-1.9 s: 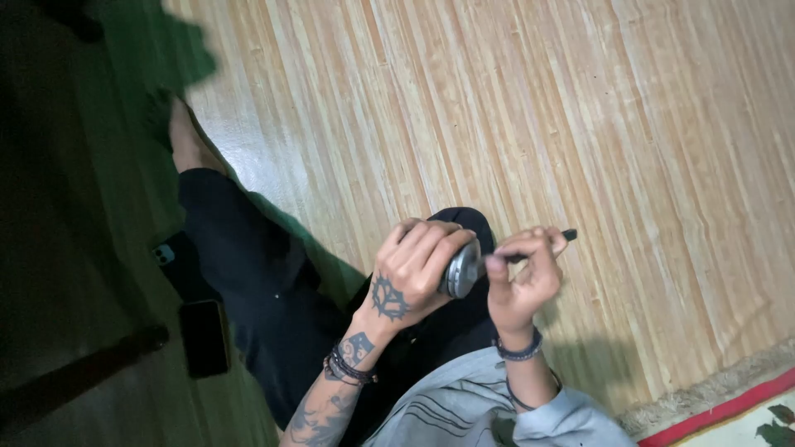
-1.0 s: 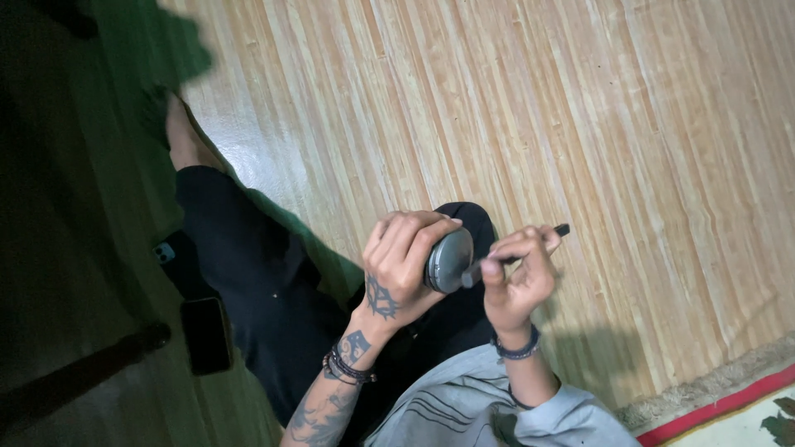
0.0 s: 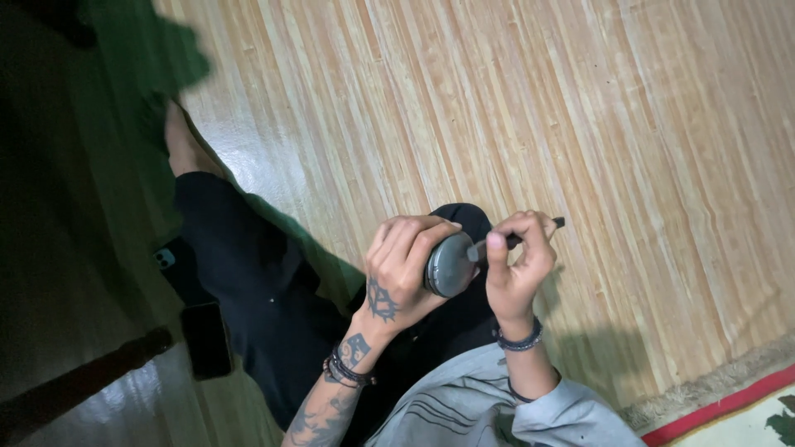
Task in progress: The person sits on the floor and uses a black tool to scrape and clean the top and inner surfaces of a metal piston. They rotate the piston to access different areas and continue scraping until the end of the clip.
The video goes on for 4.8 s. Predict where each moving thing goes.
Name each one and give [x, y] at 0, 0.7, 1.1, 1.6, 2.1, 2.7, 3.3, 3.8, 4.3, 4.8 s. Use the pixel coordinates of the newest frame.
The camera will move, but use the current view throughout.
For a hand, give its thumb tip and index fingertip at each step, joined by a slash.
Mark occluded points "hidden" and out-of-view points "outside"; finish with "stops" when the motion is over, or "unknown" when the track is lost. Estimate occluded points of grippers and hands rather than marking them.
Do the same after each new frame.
gray metal piston: [443, 262] [439, 251] [444, 250] [437, 246] [433, 241] [435, 243] [444, 253] [443, 247] stops
black angled cleaning tool: [514, 238] [497, 261] [505, 247] [498, 250] [493, 248] [494, 248] [504, 249] stops
left hand: [479, 258]/[458, 226] [458, 240]/[450, 215] [466, 246]/[454, 215] [461, 248]/[445, 210] [453, 246]/[442, 209] [461, 255]/[446, 211] [474, 261]/[453, 220] [468, 252]/[449, 215] [448, 251]/[447, 211] [457, 252]/[448, 215]
right hand: [494, 231]/[493, 240] [470, 262]/[477, 266] [469, 246]/[480, 256] [460, 251]/[473, 258] [457, 239]/[471, 252] [477, 267]/[471, 245] [460, 281]/[475, 253] [449, 290]/[469, 259] [438, 287]/[466, 261] [447, 279]/[472, 256]

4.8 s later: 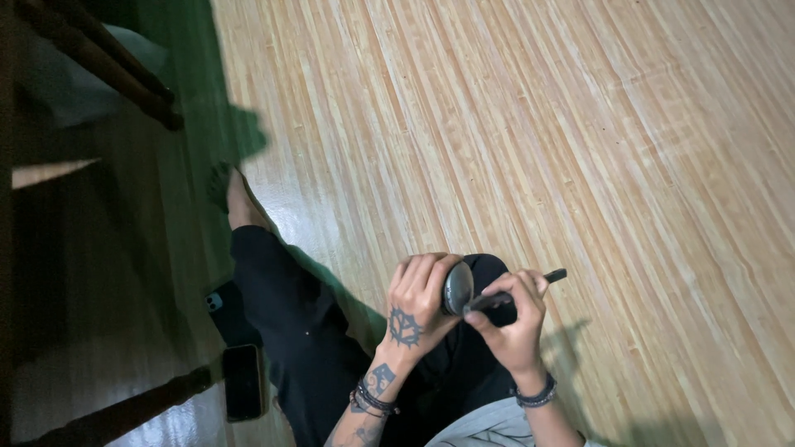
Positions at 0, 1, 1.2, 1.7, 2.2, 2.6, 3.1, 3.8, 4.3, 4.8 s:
gray metal piston: [453, 288] [459, 297] [469, 301] [472, 308] [434, 289] [444, 298] stops
black angled cleaning tool: [512, 294] [527, 282] [521, 290] [534, 280] [535, 302] [501, 302] [510, 298] [521, 279] [512, 295] [514, 282]
left hand: [471, 293]/[460, 258] [480, 294]/[469, 266] [490, 302]/[476, 270] [490, 307]/[483, 274] [456, 307]/[442, 247] [434, 269]/[460, 268] [453, 281]/[455, 266] [460, 282]/[456, 265] [462, 287]/[456, 265] [457, 285]/[453, 259]
right hand: [461, 317]/[486, 297] [485, 302]/[507, 286] [467, 317]/[493, 295] [485, 299]/[511, 282] [559, 298]/[519, 300] [494, 319]/[500, 289] [467, 336]/[492, 290] [477, 309]/[500, 281] [463, 342]/[489, 305] [465, 318]/[494, 285]

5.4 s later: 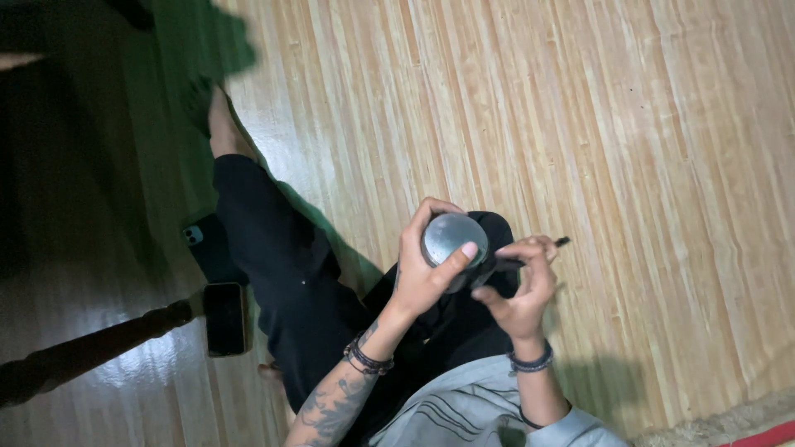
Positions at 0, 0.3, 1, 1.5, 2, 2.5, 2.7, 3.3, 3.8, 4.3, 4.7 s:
gray metal piston: [455, 248] [460, 253] [456, 253] [446, 251] [442, 250] [436, 252] [429, 248] [427, 250] [449, 276] [553, 186] [518, 107]
black angled cleaning tool: [515, 262] [527, 258] [522, 260] [514, 258] [505, 265] [494, 261] [491, 268] [488, 267] [543, 280] [674, 286] [684, 173]
left hand: [473, 245]/[463, 215] [482, 250]/[470, 219] [478, 251]/[468, 219] [464, 232]/[459, 215] [464, 242]/[445, 219] [450, 248]/[434, 206] [446, 244]/[428, 208] [452, 247]/[433, 212] [437, 253]/[455, 219] [542, 145]/[587, 144] [498, 55]/[544, 54]
right hand: [472, 294]/[501, 257] [479, 291]/[513, 251] [476, 291]/[508, 256] [459, 286]/[494, 262] [456, 291]/[485, 268] [452, 285]/[478, 261] [446, 296]/[470, 273] [455, 287]/[467, 267] [548, 273]/[550, 262] [658, 289]/[651, 248] [692, 161]/[705, 131]

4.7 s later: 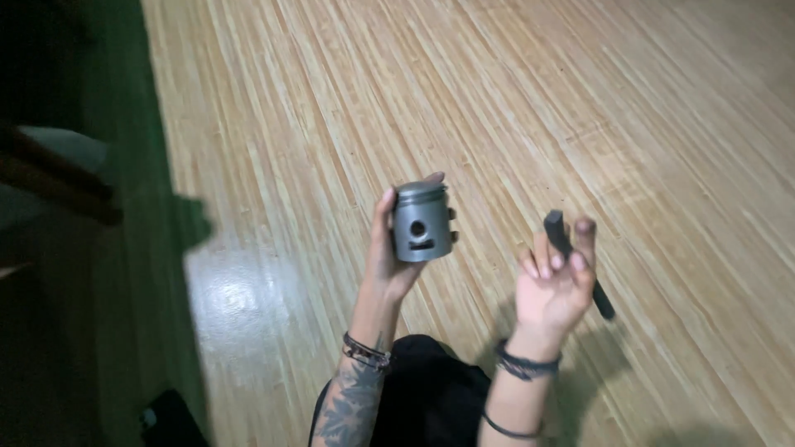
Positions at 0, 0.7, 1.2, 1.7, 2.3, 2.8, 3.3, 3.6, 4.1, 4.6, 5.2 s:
gray metal piston: [422, 222] [405, 196] [395, 199] [400, 205] [397, 205] [413, 197] [399, 195] [406, 198] [410, 193] [415, 197] [403, 194]
black angled cleaning tool: [578, 263] [470, 187] [450, 179] [458, 177] [461, 184] [475, 172] [467, 173] [467, 176] [482, 172] [476, 178] [469, 173]
left hand: [390, 188]/[438, 176] [379, 166]/[388, 171] [363, 173]/[393, 169] [368, 185]/[403, 172] [365, 187]/[403, 171] [392, 182]/[413, 175] [406, 191]/[395, 181] [377, 190]/[404, 181] [389, 180]/[406, 169] [398, 184]/[397, 171] [395, 182]/[400, 167]
right hand: [581, 252]/[584, 225] [469, 187]/[459, 190] [437, 184]/[431, 189] [448, 180]/[439, 189] [444, 197]/[438, 203] [462, 178]/[456, 180] [447, 186]/[442, 187] [448, 186]/[444, 189] [467, 175]/[460, 183] [460, 185]/[455, 194] [458, 176]/[452, 185]

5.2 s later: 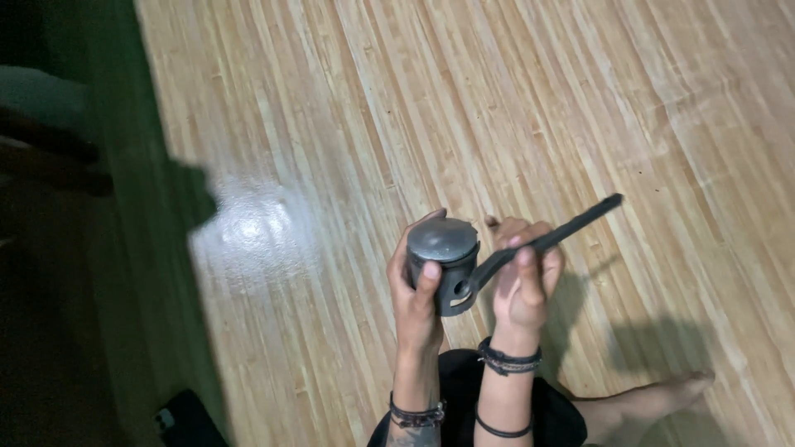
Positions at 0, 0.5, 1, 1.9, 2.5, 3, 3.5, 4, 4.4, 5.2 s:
gray metal piston: [443, 264] [444, 268] [446, 269] [458, 299] [464, 303] [463, 296] [462, 300] [464, 297] [463, 307] [465, 308]
black angled cleaning tool: [543, 242] [529, 248] [540, 234] [576, 270] [575, 275] [579, 280] [575, 280] [575, 281] [571, 275] [563, 268]
left hand: [436, 261]/[436, 212] [410, 250]/[449, 217] [423, 251]/[427, 205] [450, 300]/[470, 258] [471, 300]/[481, 266] [469, 280]/[480, 261] [465, 285]/[478, 264] [465, 283]/[477, 262] [456, 295]/[477, 271] [460, 297]/[481, 272]
right hand: [527, 249]/[513, 251] [507, 260]/[495, 255] [524, 241]/[508, 240] [554, 276]/[542, 281] [531, 287]/[528, 289] [534, 289]/[525, 299] [527, 293]/[516, 297] [537, 297]/[523, 308] [540, 294]/[526, 302] [546, 281]/[521, 280]

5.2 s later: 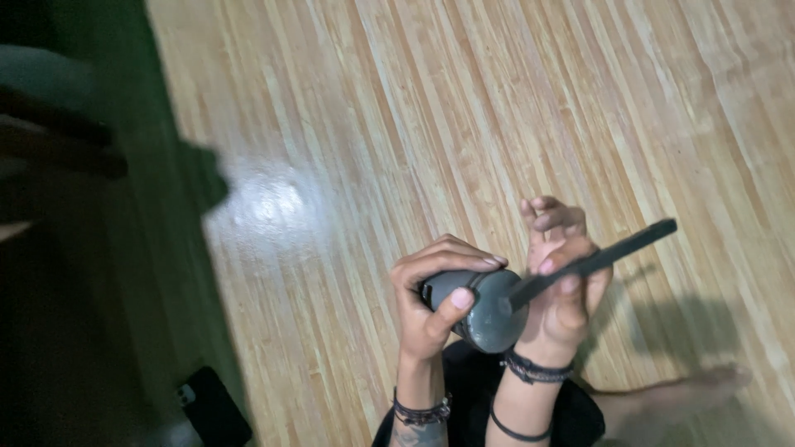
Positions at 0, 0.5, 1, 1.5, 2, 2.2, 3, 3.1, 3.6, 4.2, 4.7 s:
gray metal piston: [478, 307] [473, 303] [472, 308] [472, 307] [471, 307] [466, 304] [464, 299] [465, 297] [472, 306] [477, 310] [470, 306]
left hand: [473, 296]/[497, 266] [478, 282]/[492, 262] [476, 287]/[491, 267] [471, 290]/[488, 267] [465, 292]/[486, 263] [453, 289]/[479, 261] [456, 281]/[478, 254] [447, 277]/[474, 252] [469, 292]/[491, 263] [470, 291]/[495, 269] [473, 283]/[491, 266]
right hand: [569, 278]/[541, 274] [544, 287]/[525, 278] [562, 264]/[544, 266] [567, 256]/[545, 255] [554, 295]/[533, 291] [562, 266]/[541, 264] [557, 267]/[538, 268] [553, 294]/[538, 299] [558, 271]/[533, 270] [566, 257]/[540, 264] [555, 278]/[536, 282]

